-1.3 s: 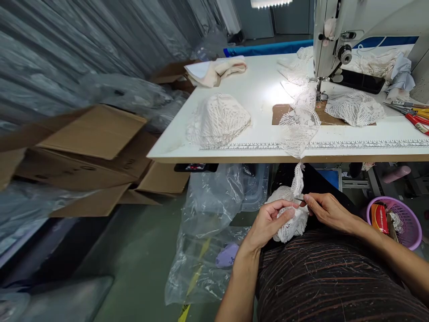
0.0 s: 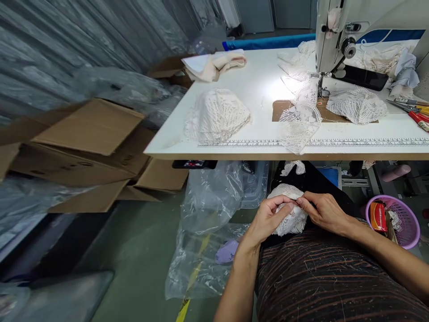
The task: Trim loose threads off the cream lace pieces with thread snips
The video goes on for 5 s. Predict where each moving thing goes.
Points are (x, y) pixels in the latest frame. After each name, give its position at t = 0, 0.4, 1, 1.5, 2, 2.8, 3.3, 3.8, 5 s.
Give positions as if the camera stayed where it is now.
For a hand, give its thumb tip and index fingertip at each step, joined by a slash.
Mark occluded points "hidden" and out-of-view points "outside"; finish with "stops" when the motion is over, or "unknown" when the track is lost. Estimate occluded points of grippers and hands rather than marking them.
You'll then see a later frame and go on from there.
blue thread snips: (316, 181) (323, 173) (322, 215) (320, 196) (318, 197) (315, 198) (332, 174) (312, 187) (318, 202)
cream lace piece: (293, 168) (293, 168) (297, 213) (295, 211) (296, 211) (297, 210) (310, 182) (294, 211) (290, 210)
left hand: (297, 203)/(297, 208) (292, 199)/(294, 205) (301, 198)/(303, 188) (306, 200)/(304, 197) (302, 201)/(301, 204) (293, 197)/(294, 190) (286, 200)/(285, 189) (300, 205)/(296, 207) (291, 202)/(286, 201)
right hand: (296, 199)/(302, 212) (305, 173)/(307, 168) (304, 213)/(313, 218) (306, 202)/(307, 198) (304, 188)/(311, 201) (302, 203)/(307, 206) (314, 177)/(315, 180) (295, 193)/(295, 195) (298, 202)/(298, 207)

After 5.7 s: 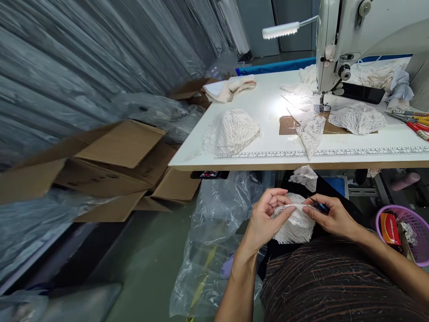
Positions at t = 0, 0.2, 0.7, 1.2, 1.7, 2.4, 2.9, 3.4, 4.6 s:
blue thread snips: (320, 207) (316, 208) (334, 187) (320, 194) (321, 212) (316, 226) (327, 217) (319, 216) (307, 209)
cream lace piece: (295, 217) (291, 234) (300, 221) (300, 221) hidden hidden hidden hidden hidden
cream lace piece: (304, 177) (304, 177) (307, 174) (310, 236) (303, 231) (297, 236) (303, 230) (301, 232) (299, 231)
left hand: (296, 208)/(287, 195) (293, 207)/(289, 194) (310, 182)/(303, 183) (298, 252)/(299, 245) (299, 224)/(307, 210) (307, 220)/(308, 214) (306, 220)/(305, 221) (303, 216)/(302, 218) (301, 217)/(302, 219)
right hand: (302, 209)/(301, 210) (302, 209)/(304, 214) (323, 184)/(325, 191) (318, 191)/(304, 203) (305, 220)/(304, 215) (308, 234)/(307, 223) (315, 224)/(322, 226) (304, 221)/(309, 227) (305, 206)/(312, 221)

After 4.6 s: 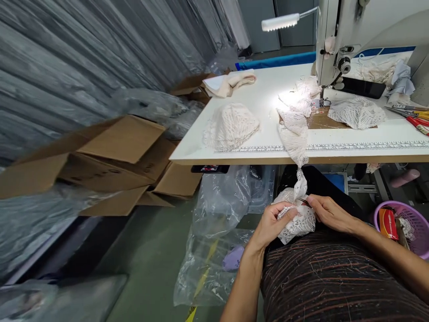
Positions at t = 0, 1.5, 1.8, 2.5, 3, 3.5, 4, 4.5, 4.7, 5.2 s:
blue thread snips: (305, 202) (297, 208) (304, 202) (299, 209) (307, 196) (318, 179) (313, 181) (308, 177) (304, 178) (299, 180)
cream lace piece: (297, 223) (294, 224) (295, 224) (295, 226) (296, 221) (291, 213) hidden hidden hidden hidden
cream lace piece: (300, 183) (300, 183) (300, 183) (300, 183) (300, 183) (300, 183) (292, 207) stops
left hand: (299, 209)/(301, 212) (295, 213)/(291, 221) unknown
right hand: (304, 199)/(310, 214) (295, 206)/(301, 219) (288, 206)/(292, 211) (299, 206)/(306, 220) (303, 197)/(307, 207) (305, 178)/(306, 178) (297, 184)/(297, 189) (307, 177)/(305, 187) (302, 173)/(303, 188) (297, 180)/(307, 194)

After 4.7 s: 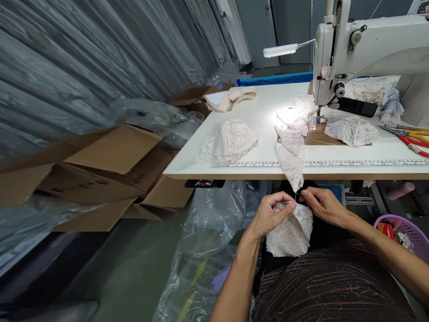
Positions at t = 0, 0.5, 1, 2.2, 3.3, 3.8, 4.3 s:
blue thread snips: (302, 195) (298, 198) (325, 198) (319, 211) (323, 220) (323, 223) (320, 219)
cream lace piece: (291, 229) (290, 229) (317, 227) (307, 235) (295, 234) stops
left hand: (296, 204)/(294, 207) (296, 205)/(291, 209) (291, 205)/(294, 200) (305, 226)/(304, 228) (301, 227)/(292, 221) (298, 229)/(296, 228) (296, 223)/(287, 218)
right hand: (300, 191)/(301, 205) (295, 198)/(305, 212) (308, 208)/(316, 214) (303, 216)/(302, 223) (307, 225)/(310, 229) (311, 225)/(307, 228) (306, 221)/(308, 226)

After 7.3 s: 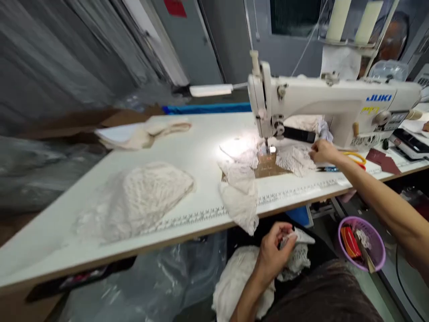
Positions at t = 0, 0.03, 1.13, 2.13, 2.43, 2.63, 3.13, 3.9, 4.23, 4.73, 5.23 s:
cream lace piece: (295, 250) (294, 254) (294, 249) hidden hidden hidden hidden (284, 239) stops
cream lace piece: (296, 159) (296, 159) (320, 170) (291, 257) (287, 259) (285, 251) (280, 253) (272, 275) (275, 277) (274, 277) (271, 278)
left hand: (295, 238)/(292, 234) (295, 238)/(291, 230) (286, 242)/(284, 240) (291, 246)/(285, 254) (268, 230)/(286, 250) (252, 236)/(281, 260) (278, 277)/(275, 263) (276, 276)/(276, 252) (276, 273)/(276, 272) (268, 271)/(264, 275) (267, 268)/(249, 249)
right hand: (311, 156)/(311, 157) (311, 157)/(312, 158) (334, 123)/(325, 131) (289, 277)/(291, 264) (289, 238)/(299, 243) (296, 226)/(300, 232) (291, 247)/(289, 250) (279, 270)/(273, 274) (280, 271)/(276, 272) (278, 265)/(280, 267) (278, 264)/(274, 256)

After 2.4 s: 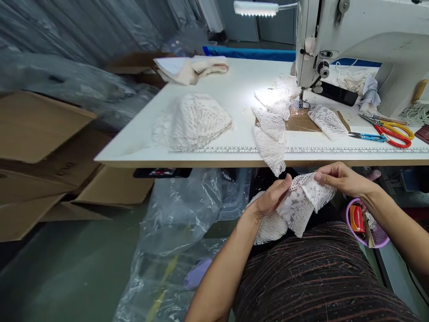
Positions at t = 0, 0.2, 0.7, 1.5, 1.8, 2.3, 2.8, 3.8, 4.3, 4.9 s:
cream lace piece: hidden hidden hidden (303, 184) (303, 184) (303, 184) (303, 184) (303, 184) (312, 182) (308, 184)
cream lace piece: (303, 199) (303, 193) (297, 195) (288, 209) (289, 211) (288, 211) (285, 211) (270, 220) (258, 204) (258, 204)
left hand: (292, 172)/(302, 195) (277, 171)/(296, 200) (293, 209)/(290, 201) (292, 208)/(294, 192) (292, 206)/(291, 206) (287, 201)/(282, 204) (285, 200)/(271, 184) (280, 212)/(277, 196) (300, 188)/(301, 179) (307, 190)/(308, 180)
right hand: (311, 180)/(317, 191) (318, 175)/(318, 184) (310, 190)/(305, 195) (296, 203)/(290, 205) (296, 204)/(293, 204) (295, 201)/(296, 204) (295, 199)/(292, 195) (319, 205)/(309, 202) unknown

